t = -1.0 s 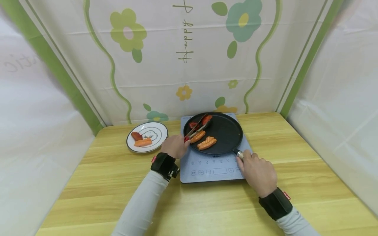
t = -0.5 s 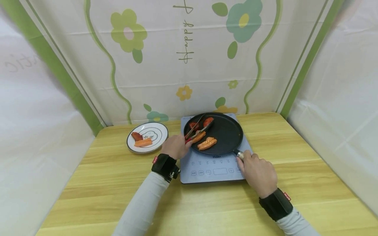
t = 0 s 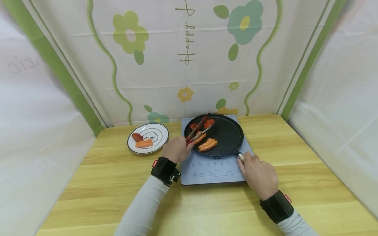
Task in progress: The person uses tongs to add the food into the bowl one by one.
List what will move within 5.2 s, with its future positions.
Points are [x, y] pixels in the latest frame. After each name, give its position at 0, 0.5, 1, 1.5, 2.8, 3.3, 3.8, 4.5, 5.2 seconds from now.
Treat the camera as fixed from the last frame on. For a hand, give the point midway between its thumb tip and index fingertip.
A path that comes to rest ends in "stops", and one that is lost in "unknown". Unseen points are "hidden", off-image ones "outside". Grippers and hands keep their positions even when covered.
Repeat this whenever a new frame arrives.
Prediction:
metal tongs with red handles: [197, 131] [195, 129] [190, 131] [179, 135] [150, 150] [134, 157] [123, 154] [120, 151] [120, 148]
left hand: [189, 149] [185, 148] [180, 152] [170, 158] [134, 174] [116, 179] [107, 174] [102, 165] [103, 157]

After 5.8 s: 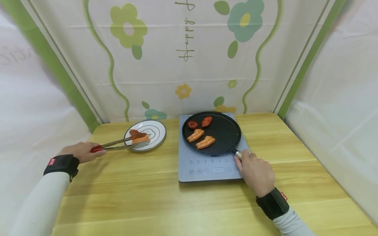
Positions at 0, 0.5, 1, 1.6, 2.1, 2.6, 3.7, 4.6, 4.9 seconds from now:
metal tongs with red handles: [115, 145] [114, 145] [118, 148] [124, 152] [125, 153] [124, 154] [124, 154] [126, 153] [126, 153]
orange pork belly slice: [141, 140] [142, 139] [142, 139] [144, 139] [144, 139] [144, 140] [144, 140] [147, 138] [148, 137]
left hand: [99, 154] [98, 155] [101, 161] [107, 170] [108, 172] stops

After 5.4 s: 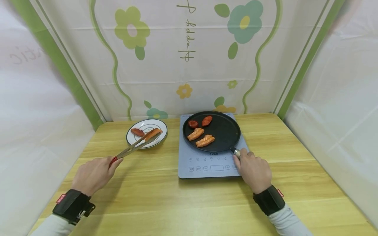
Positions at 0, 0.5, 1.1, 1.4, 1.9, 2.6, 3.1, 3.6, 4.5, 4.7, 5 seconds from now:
metal tongs with red handles: [132, 149] [135, 148] [137, 148] [140, 147] [144, 145] [156, 141] [164, 138] [176, 137] [193, 138] [197, 140] [201, 143]
orange pork belly slice: [153, 134] [156, 133] [160, 133] [163, 132] [167, 131] [179, 127] [188, 125] [200, 125] [216, 128] [219, 131] [223, 134]
left hand: [113, 168] [115, 168] [118, 167] [120, 166] [124, 165] [135, 159] [143, 156] [156, 154] [173, 154] [177, 156] [181, 159]

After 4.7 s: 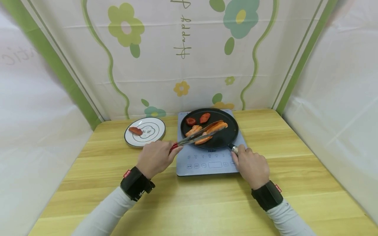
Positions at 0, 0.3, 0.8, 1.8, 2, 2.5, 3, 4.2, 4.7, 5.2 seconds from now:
metal tongs with red handles: [194, 138] [198, 141] [201, 144] [204, 143] [203, 144] [192, 144] [177, 146] [146, 150] [132, 150] [127, 147]
orange pork belly slice: [217, 128] [220, 131] [222, 135] [222, 138] stops
left hand: [174, 154] [178, 157] [183, 159] [186, 159] [185, 159] [175, 162] [160, 168] [134, 177] [122, 177] [119, 171]

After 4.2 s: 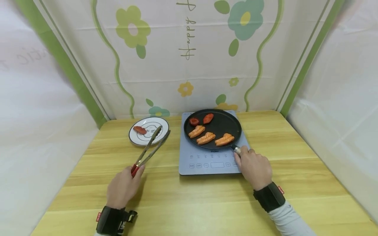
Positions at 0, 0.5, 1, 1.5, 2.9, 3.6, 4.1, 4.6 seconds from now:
metal tongs with red handles: [149, 149] [136, 148] [131, 145] [135, 139] [141, 136] stops
dark red chicken wing: [139, 130] [139, 130] [139, 130] [140, 129] [146, 126] stops
left hand: [137, 175] [126, 175] [123, 168] [126, 158] [131, 154] stops

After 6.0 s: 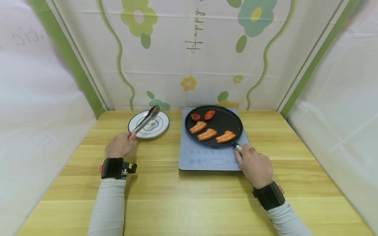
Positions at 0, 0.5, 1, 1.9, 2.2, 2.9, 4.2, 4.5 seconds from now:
metal tongs with red handles: [144, 122] [146, 120] [147, 118] [153, 117] [158, 118] [165, 118] [180, 118] [186, 117]
dark red chicken wing: [153, 109] [156, 107] [157, 105] [165, 104] [171, 104] [179, 105] [196, 104] [202, 104]
left hand: [129, 141] [130, 139] [131, 138] [136, 138] [140, 138] [147, 138] [163, 134] [168, 134]

